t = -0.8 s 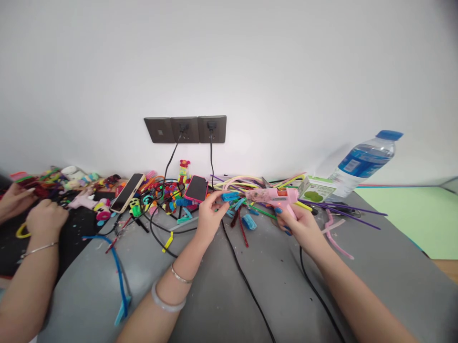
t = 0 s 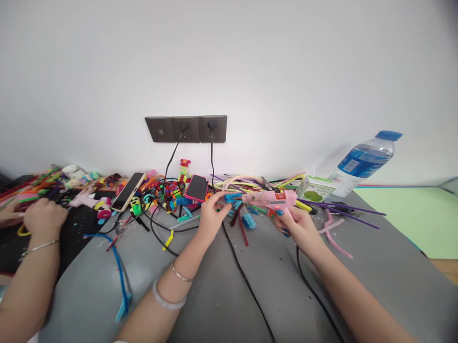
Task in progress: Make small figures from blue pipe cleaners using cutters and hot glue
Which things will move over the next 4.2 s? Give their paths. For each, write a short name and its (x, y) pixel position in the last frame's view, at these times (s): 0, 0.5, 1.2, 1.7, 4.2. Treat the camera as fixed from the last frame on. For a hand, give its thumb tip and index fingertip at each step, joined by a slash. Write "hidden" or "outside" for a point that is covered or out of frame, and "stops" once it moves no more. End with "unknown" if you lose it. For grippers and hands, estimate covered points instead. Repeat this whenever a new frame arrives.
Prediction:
pink hot glue gun: (277, 200) (277, 201) (277, 200) (279, 201) (396, 255)
blue pipe cleaner figure: (233, 198) (234, 199) (233, 198) (231, 196) (213, 187)
left hand: (229, 204)/(233, 194) (231, 205)/(234, 195) (229, 205)/(232, 194) (228, 203)/(229, 193) (216, 191)/(210, 188)
right hand: (276, 208)/(284, 227) (274, 210)/(280, 227) (275, 209)/(282, 227) (274, 212)/(278, 218) (372, 255)/(384, 265)

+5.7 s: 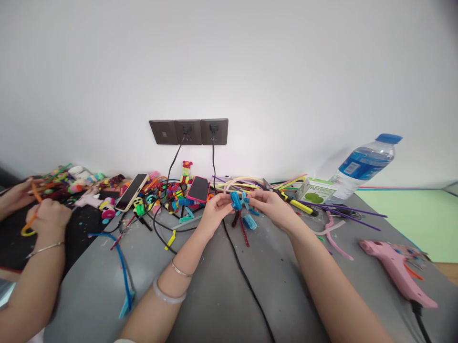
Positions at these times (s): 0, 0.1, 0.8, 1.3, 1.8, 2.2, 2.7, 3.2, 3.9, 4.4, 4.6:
right hand: (244, 199)/(248, 205) (244, 199)/(247, 205) (243, 200)/(246, 205) (243, 201)/(245, 206) (250, 197)/(246, 190) (245, 202)/(239, 194) stops

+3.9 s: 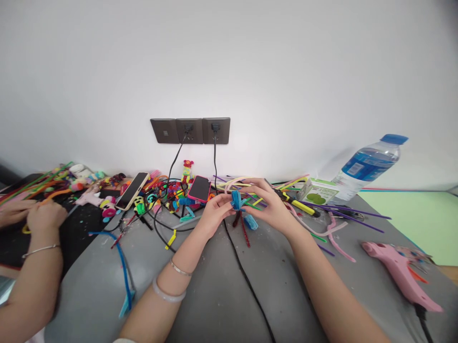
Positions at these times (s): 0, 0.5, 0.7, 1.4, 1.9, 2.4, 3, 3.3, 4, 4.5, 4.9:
right hand: (242, 205)/(237, 193) (242, 205)/(237, 194) (242, 205)/(238, 194) (243, 203)/(237, 196) (242, 204)/(238, 196) (244, 200)/(240, 197) (244, 201)/(239, 198) (251, 194)/(247, 194) (251, 193)/(245, 187) (245, 199)/(239, 197) (243, 201)/(239, 197)

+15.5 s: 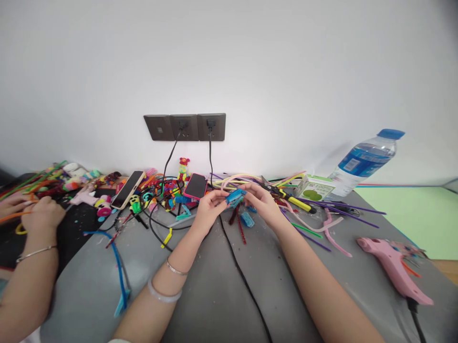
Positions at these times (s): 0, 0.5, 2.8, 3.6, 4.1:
pink hot glue gun: (390, 260) (390, 260) hidden (326, 205) (271, 198)

